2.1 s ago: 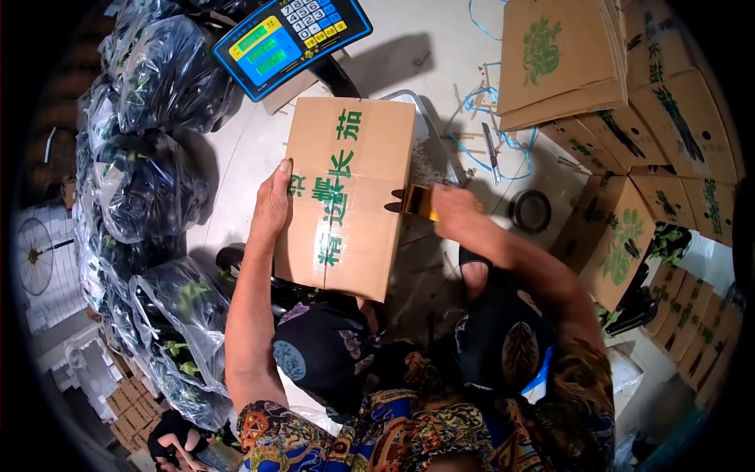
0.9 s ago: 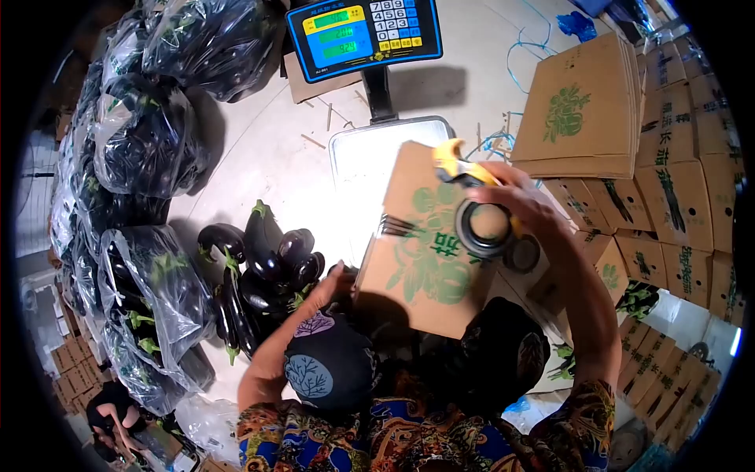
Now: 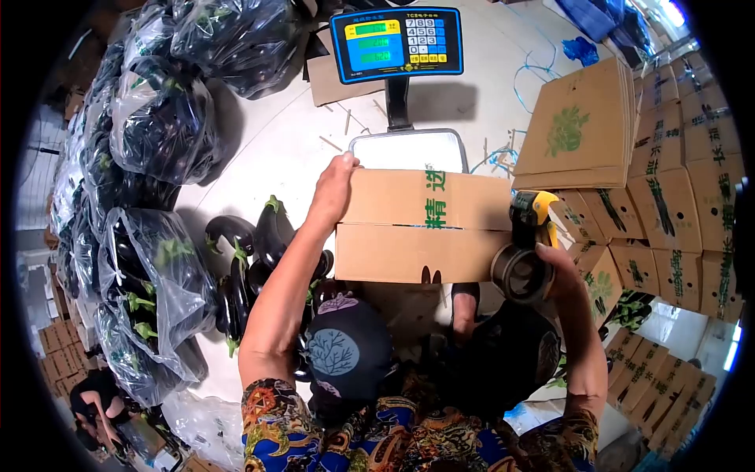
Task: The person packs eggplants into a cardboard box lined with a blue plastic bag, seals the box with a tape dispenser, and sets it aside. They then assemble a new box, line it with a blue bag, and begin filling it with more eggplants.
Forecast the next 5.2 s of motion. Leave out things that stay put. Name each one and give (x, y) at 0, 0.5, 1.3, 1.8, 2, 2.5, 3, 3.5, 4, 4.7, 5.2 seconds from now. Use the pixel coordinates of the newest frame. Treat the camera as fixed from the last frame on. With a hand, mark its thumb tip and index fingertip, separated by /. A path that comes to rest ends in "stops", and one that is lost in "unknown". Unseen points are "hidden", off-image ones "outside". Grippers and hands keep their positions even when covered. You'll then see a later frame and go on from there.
sealed cardboard box with green print: (422, 227) (418, 233) (418, 233) (418, 233) (418, 233) (418, 233) (418, 233) (415, 231) (418, 230) (441, 233) (425, 233)
yellow tape dispenser: (527, 245) (503, 233) (413, 208) (405, 213) (400, 210) (396, 212) (406, 213) (401, 211) (438, 221) (529, 260) (490, 273)
left hand: (350, 155)/(357, 163) (328, 144)/(349, 145) (359, 188)/(373, 203) (273, 189)/(273, 212) (289, 191)/(289, 210) (355, 209)/(360, 211) (354, 201)/(350, 196) (358, 157)/(369, 156) (367, 163)/(366, 157) (372, 158)/(367, 152) (361, 145)/(357, 151)
right hand: (543, 247)/(519, 228) (496, 262)/(509, 217) (411, 241)/(423, 187) (409, 242)/(424, 198) (408, 237)/(419, 195) (405, 231)/(408, 197) (412, 231)/(408, 189) (410, 228)/(410, 192) (467, 240)/(468, 206) (537, 279)/(550, 254) (491, 287)/(507, 264)

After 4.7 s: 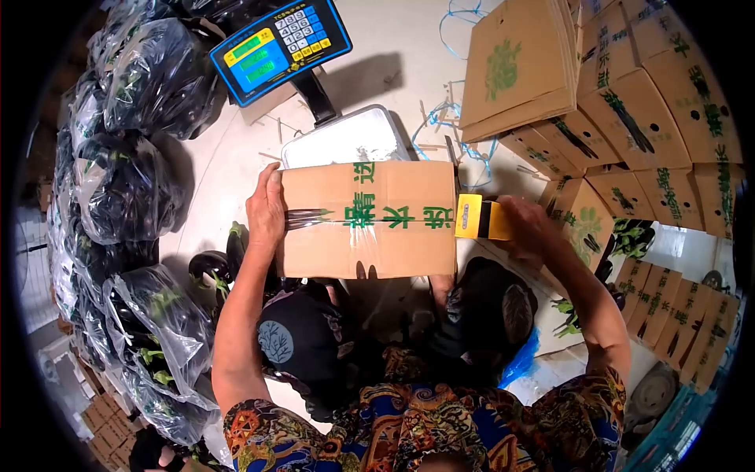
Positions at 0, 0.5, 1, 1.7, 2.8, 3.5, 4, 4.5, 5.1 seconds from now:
sealed cardboard box with green print: (367, 219) (354, 224) (352, 224) (348, 227) (367, 231) (535, 227) (608, 259) (608, 265) (617, 255)
yellow tape dispenser: (483, 219) (452, 239) (482, 242) (472, 209) (448, 193) stops
left hand: (276, 172)/(277, 164) (265, 162)/(273, 165) (263, 165)/(273, 167) (255, 172)/(283, 167) (289, 198)/(312, 198) (477, 148)/(491, 170) (552, 207)/(550, 236) (558, 265)/(549, 250) (571, 275)/(563, 252)
right hand: (495, 238)/(501, 209) (451, 256)/(463, 227) (489, 257)/(497, 239) (465, 207)/(468, 208) (437, 196)/(422, 195) (582, 259)/(562, 254) (663, 287)/(647, 279) (608, 308)/(597, 297) (617, 297)/(609, 285)

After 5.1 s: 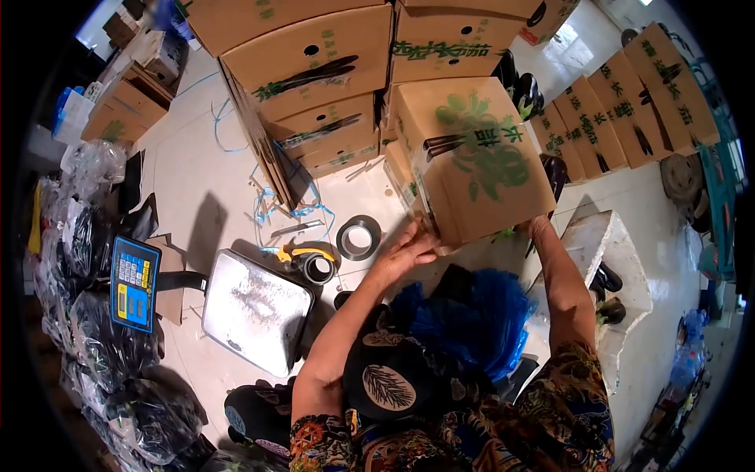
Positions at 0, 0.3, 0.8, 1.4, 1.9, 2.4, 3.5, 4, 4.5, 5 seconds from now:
sealed cardboard box with green print: (470, 159) (469, 162) (474, 184) (472, 183) (465, 175) (444, 171) stops
empty folding cardboard box: (251, 136) (251, 136) (251, 136) (251, 136) (251, 136) (251, 136) (155, 187) (193, 394) (225, 373) (241, 371)
left hand: (433, 234)/(421, 215) (434, 255)/(415, 221) (426, 289)/(410, 242) (440, 276)/(402, 227) (435, 267)/(399, 222) (342, 221)/(343, 210) (115, 236)/(111, 234) (139, 452)/(133, 440) (137, 370)/(128, 357) (149, 406)/(135, 385)
right hand: (525, 184)/(506, 183) (508, 202)/(499, 203) (517, 233)/(509, 230) (522, 218)/(513, 215) (518, 205)/(508, 203) (499, 260)/(495, 267) (358, 283)/(358, 274) (213, 373)/(182, 341) (250, 427)/(250, 411) (243, 356)/(246, 348)

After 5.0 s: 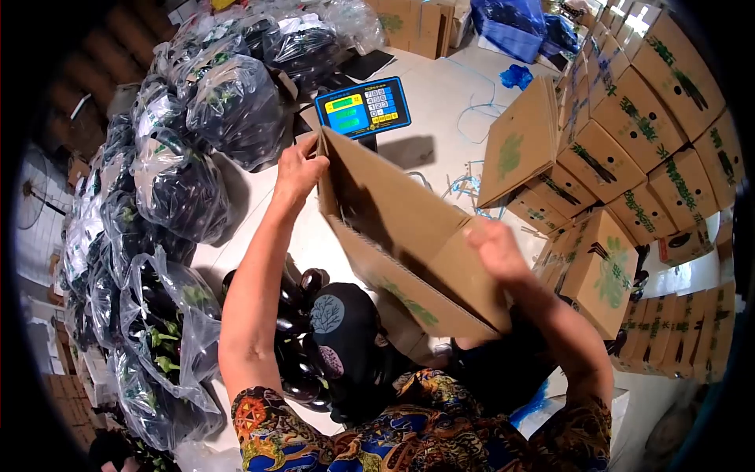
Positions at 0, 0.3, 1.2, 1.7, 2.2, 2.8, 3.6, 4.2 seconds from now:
yellow tape dispenser: hidden hidden hidden hidden hidden (467, 241) (539, 204) (415, 189)
empty folding cardboard box: (407, 242) (409, 231) (417, 231) (415, 233) (423, 230) (415, 243) (420, 236) (404, 239)
left hand: (321, 162)/(330, 139) (383, 217)/(383, 175) (363, 181)/(348, 170) (362, 160)/(366, 157) (364, 170)/(365, 174) (370, 170)/(370, 178) (367, 174)/(371, 175) (365, 176)/(368, 175)
right hand: (467, 232)/(465, 232) (476, 209)/(487, 175) (454, 180)/(451, 160) (420, 263)/(435, 212) (459, 220)/(468, 189) (475, 254)/(482, 245) (542, 214)/(541, 204) (424, 215)/(430, 175)

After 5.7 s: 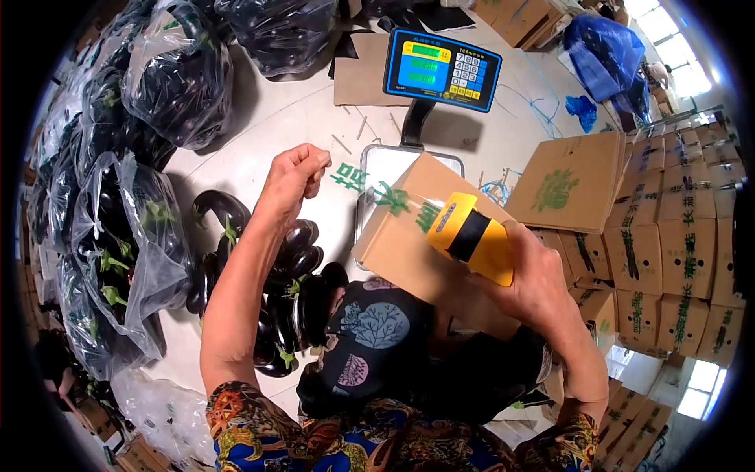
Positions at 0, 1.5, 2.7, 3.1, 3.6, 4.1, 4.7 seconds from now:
yellow tape dispenser: (472, 238) (452, 224) (531, 291) (539, 314) (492, 314) (513, 309) (487, 296)
empty folding cardboard box: (431, 242) (437, 247) (467, 255) (468, 259) (469, 261) (465, 255) (469, 253)
left hand: (327, 152)/(324, 166) (427, 137)/(444, 157) (439, 164)/(424, 145) (435, 159)/(422, 139) (439, 158)/(431, 140) (438, 156)/(426, 136) (448, 157)/(428, 140)
right hand: (474, 276)/(505, 232) (463, 257)/(485, 212) (535, 324)/(557, 294) (534, 337)/(557, 313) (491, 335)/(505, 316) (492, 315)/(511, 302) (480, 285)/(487, 280)

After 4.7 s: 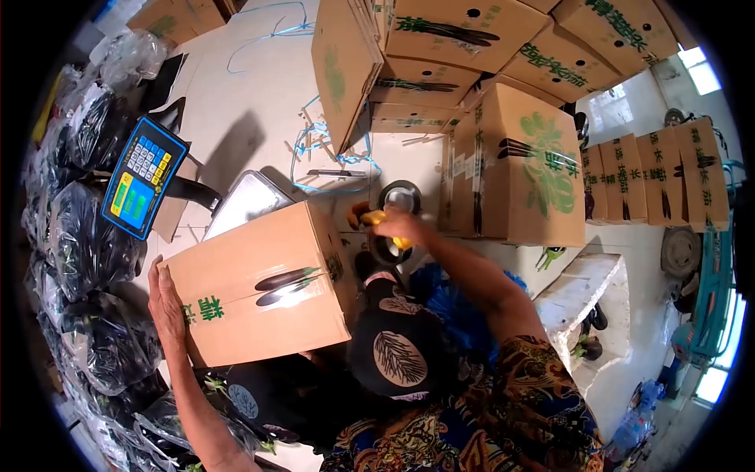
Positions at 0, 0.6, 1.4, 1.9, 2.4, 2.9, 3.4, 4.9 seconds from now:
yellow tape dispenser: (385, 232) (361, 209) stops
empty folding cardboard box: (257, 283) (259, 283) (250, 301) (209, 336) (242, 312) (265, 317) (277, 290) (275, 279)
left hand: (160, 270)/(160, 260) (161, 269)/(161, 260) (142, 310)/(157, 304) (164, 330)/(174, 317) (250, 415)/(253, 408) (199, 327)/(189, 307) (202, 312)/(211, 303) (186, 335)/(187, 324)
right hand: (371, 230)/(376, 214) (318, 201)/(307, 188) (329, 238)/(311, 235) (254, 359)/(244, 338) (277, 277)/(226, 252) (309, 301)/(311, 280) (316, 212)/(317, 228) (489, 307)/(492, 304)

